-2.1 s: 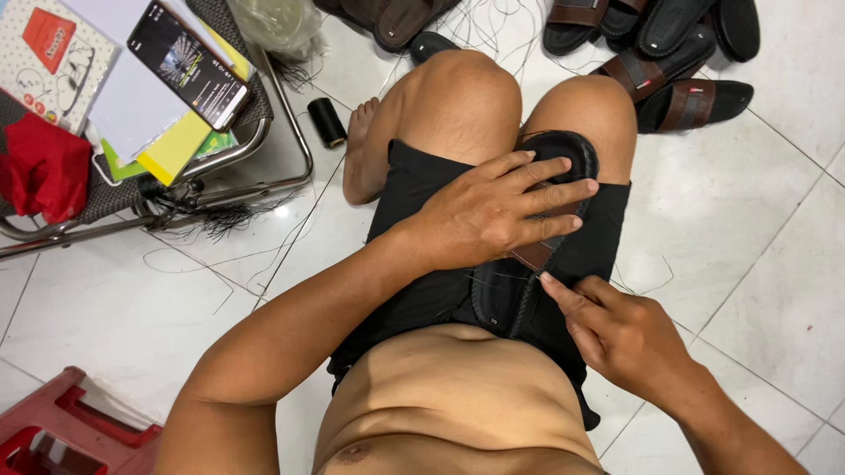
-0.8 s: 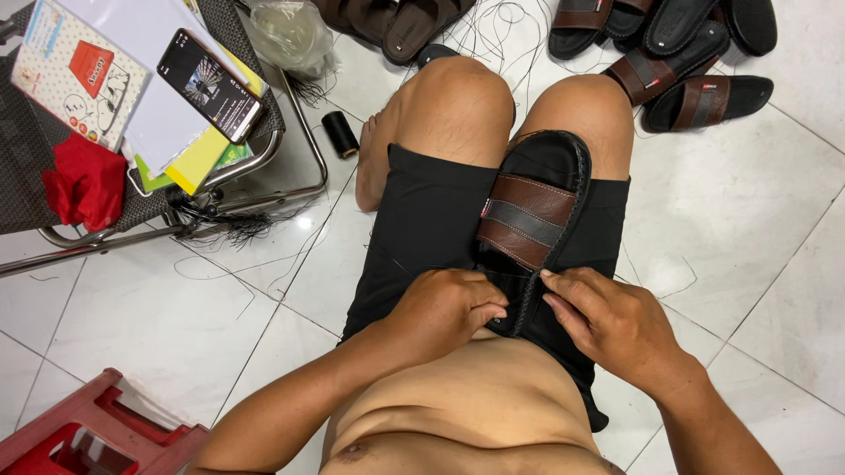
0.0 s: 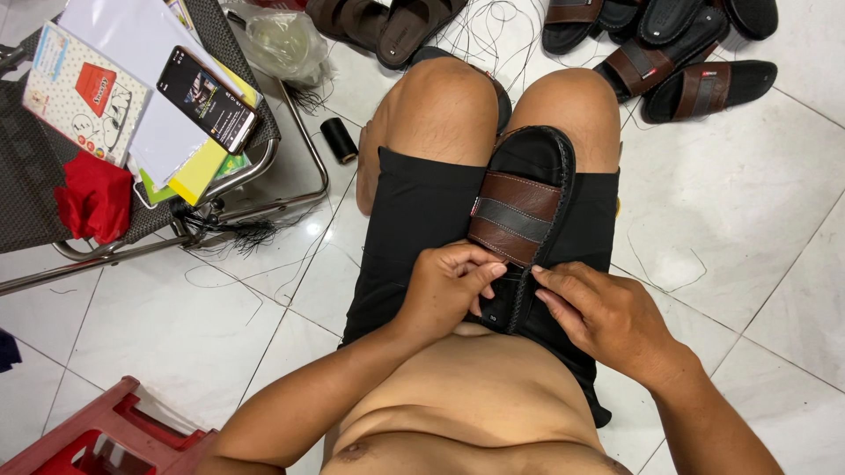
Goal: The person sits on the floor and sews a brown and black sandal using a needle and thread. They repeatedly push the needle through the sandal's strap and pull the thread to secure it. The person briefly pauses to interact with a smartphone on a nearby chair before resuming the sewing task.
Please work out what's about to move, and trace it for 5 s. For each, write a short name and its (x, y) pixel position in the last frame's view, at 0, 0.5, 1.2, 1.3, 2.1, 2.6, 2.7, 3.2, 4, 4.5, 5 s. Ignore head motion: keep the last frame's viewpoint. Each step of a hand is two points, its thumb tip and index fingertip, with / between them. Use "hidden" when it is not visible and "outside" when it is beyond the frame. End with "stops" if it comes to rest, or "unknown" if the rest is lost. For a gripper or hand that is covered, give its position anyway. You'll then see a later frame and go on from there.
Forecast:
wooden-handled sewing awl: (562, 289) (605, 304) (600, 339) (634, 328) (572, 311) (803, 310) (822, 283) (573, 308) (576, 302) (577, 294) (589, 339)
black sewing thread: (512, 269) (538, 273) (535, 295) (529, 292) (518, 297) (532, 263) (531, 268) (527, 295) (520, 279) (518, 275) (405, 249)
left hand: (502, 265)/(504, 264) (515, 293)/(504, 264) (488, 298)/(493, 274) (455, 295)/(469, 278) (483, 294)/(488, 281) (409, 241)/(398, 258) (372, 226)/(365, 228) (500, 309)/(506, 298) (499, 272)/(484, 261) (502, 270)/(488, 265) (337, 217)/(319, 200)
right hand: (543, 292)/(533, 278) (605, 319)/(570, 282) (573, 348)/(585, 336) (585, 330)/(595, 310) (539, 301)/(544, 298) outside (815, 255)/(827, 248) (542, 296)/(543, 287) (539, 301)/(533, 289) (541, 299)/(530, 288) (595, 347)/(567, 308)

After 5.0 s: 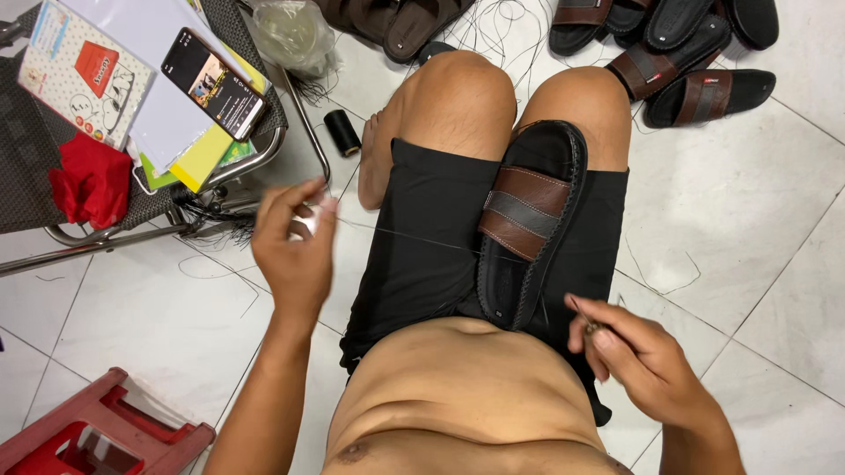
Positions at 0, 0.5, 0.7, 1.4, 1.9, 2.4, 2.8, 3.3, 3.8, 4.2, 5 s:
wooden-handled sewing awl: (595, 331) (671, 365) (586, 306) (567, 290) (564, 287) (565, 288) (569, 288) (567, 289) (603, 310) (581, 321) (605, 311)
black sewing thread: (416, 239) (467, 260) (428, 244) (476, 259) (476, 259) (476, 259) (498, 258) (520, 265) (543, 279) (545, 289) (551, 295)
left hand: (347, 205)/(330, 188) (430, 283)/(438, 288) (229, 195)/(197, 171) (505, 341)/(515, 279) (508, 351)/(521, 280) (509, 307)/(510, 280) (479, 268)/(482, 271) (509, 269)/(510, 259) (511, 290)/(501, 260) (526, 300)/(500, 262) (520, 297)/(503, 258)
right hand: (601, 339)/(573, 301) (683, 359)/(654, 315) (589, 318)/(566, 281) (569, 299)/(538, 271) (573, 305)/(537, 268) (558, 293)/(535, 269) (563, 298)/(539, 269) (561, 291)/(537, 274) (613, 324)/(570, 290) (605, 310)/(557, 321) (560, 296)/(565, 296)

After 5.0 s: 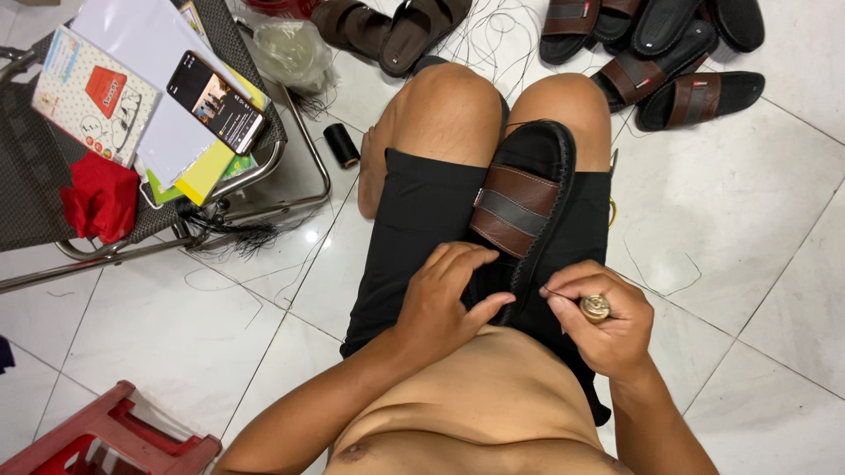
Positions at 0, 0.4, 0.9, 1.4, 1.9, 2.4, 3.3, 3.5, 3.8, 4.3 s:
brown and black slide sandal: (520, 219) (520, 222) (510, 222) (518, 223) (520, 223) (513, 222) (524, 222) (514, 218) (515, 209) (466, 162)
wooden-handled sewing awl: (594, 307) (628, 345) (746, 384) (572, 311) (561, 309) (560, 309) (605, 294) (622, 301) (615, 293) (621, 312)
black sewing thread: (539, 292) (542, 305) (526, 281) (534, 282) (516, 292) (514, 281) hidden hidden hidden hidden
left hand: (512, 296)/(495, 258) (503, 291)/(495, 267) (355, 215)/(358, 214) (486, 279)/(494, 247) (497, 308)/(489, 313) (503, 262)/(488, 258) (464, 300)/(447, 217) (482, 342)/(500, 261) (474, 312)/(492, 236) (459, 277)/(453, 198)
right hand: (551, 293)/(555, 293) (578, 338)/(582, 323) (729, 364)/(734, 356) (546, 292)/(558, 269) (532, 306)/(524, 294) (531, 305)/(523, 287) (558, 291)/(588, 238) (573, 303)/(598, 244) (581, 302)/(594, 236) (575, 314)/(577, 249)

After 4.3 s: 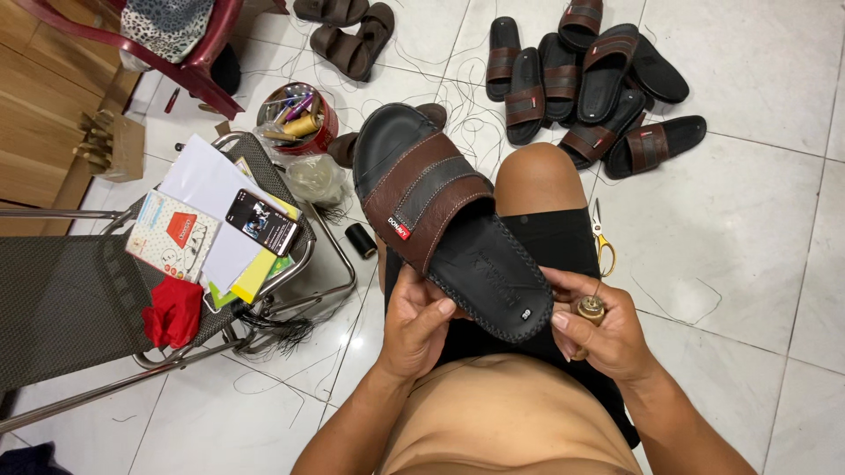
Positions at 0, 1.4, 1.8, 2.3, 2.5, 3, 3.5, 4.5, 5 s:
brown and black slide sandal: (448, 222) (411, 204) (441, 203) (530, 266) (515, 280) (487, 270) (449, 273) (500, 241) (518, 151)
wooden-handled sewing awl: (590, 309) (744, 307) (714, 294) (651, 251) (659, 251) (618, 244) (629, 230) (635, 250) (648, 215)
left hand: (455, 305)/(441, 247) (424, 269)/(400, 220) (435, 277)/(429, 224) (459, 277)/(478, 230) (456, 280)/(481, 234) (432, 277)/(437, 239) (385, 289)/(393, 241) (440, 218)/(450, 192) (434, 111)/(438, 111)
right hand: (555, 318)/(542, 267) (740, 267)/(747, 255) (684, 265)/(690, 254) (640, 245)/(624, 186) (616, 250)/(612, 231) (588, 229)/(586, 212) (575, 240)/(585, 179) (582, 253)/(587, 271) (604, 199)/(609, 234)

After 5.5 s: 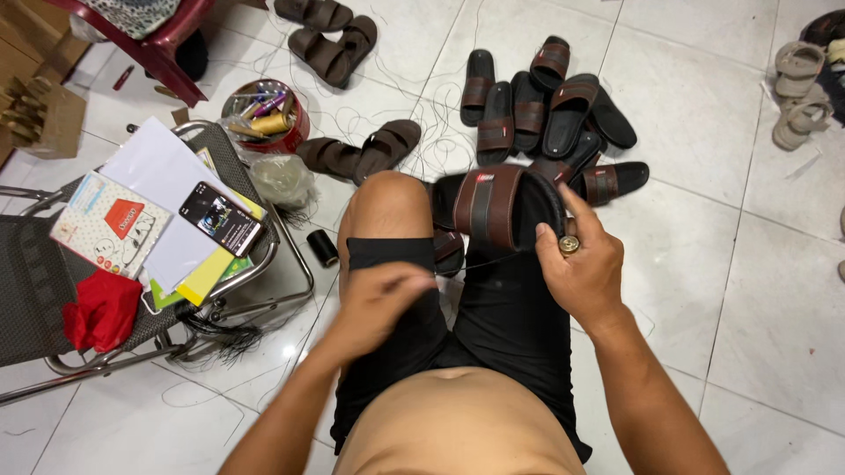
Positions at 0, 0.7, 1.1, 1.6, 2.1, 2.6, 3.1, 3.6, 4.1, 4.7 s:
brown and black slide sandal: (495, 208) (468, 261) (464, 283) (472, 276) (473, 273) (473, 269) (480, 267) (476, 242) (480, 218) (486, 239)
wooden-handled sewing awl: (568, 244) (518, 244) (494, 234) (534, 231) (547, 272) (548, 272) (568, 274) (548, 266) (553, 265) (569, 282)
black sewing thread: (469, 268) (342, 301) (337, 299) (380, 277) hidden hidden hidden hidden (501, 243) (492, 271)
left hand: (429, 282)/(439, 285) (243, 307)/(242, 307) (241, 310)/(242, 312) (313, 266)/(302, 251) (496, 247)/(506, 228) (503, 239)/(508, 229) (514, 240)/(511, 233) (506, 232)/(500, 220) (496, 253)/(499, 253) (499, 279)/(492, 249)
right hand: (546, 228)/(559, 196) (496, 244)/(483, 215) (470, 242)/(458, 224) (507, 236)/(500, 203) (554, 289)/(526, 257) (562, 287)/(522, 259) (571, 291)/(531, 263) (546, 282)/(522, 260) (547, 280)/(522, 257) (587, 302)/(539, 268)

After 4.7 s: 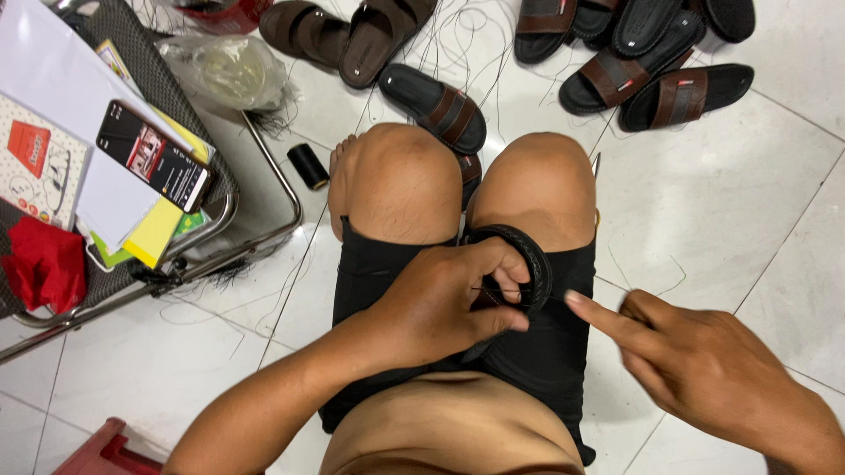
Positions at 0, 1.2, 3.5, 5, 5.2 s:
brown and black slide sandal: (515, 274) (509, 294) (485, 295) stops
wooden-handled sewing awl: (618, 318) (628, 349) hidden (643, 320) (590, 314)
black sewing thread: (515, 296) (543, 314) (478, 270) (419, 269) (423, 276)
left hand: (524, 327)/(521, 284) (513, 322)/(503, 321) (364, 271)/(316, 213) (298, 307)/(312, 298) (219, 263)/(175, 252)
right hand: (634, 343)/(580, 296) (567, 334)/(578, 330) (807, 177)/(817, 165) (654, 337)/(617, 272) (606, 336)/(557, 294)

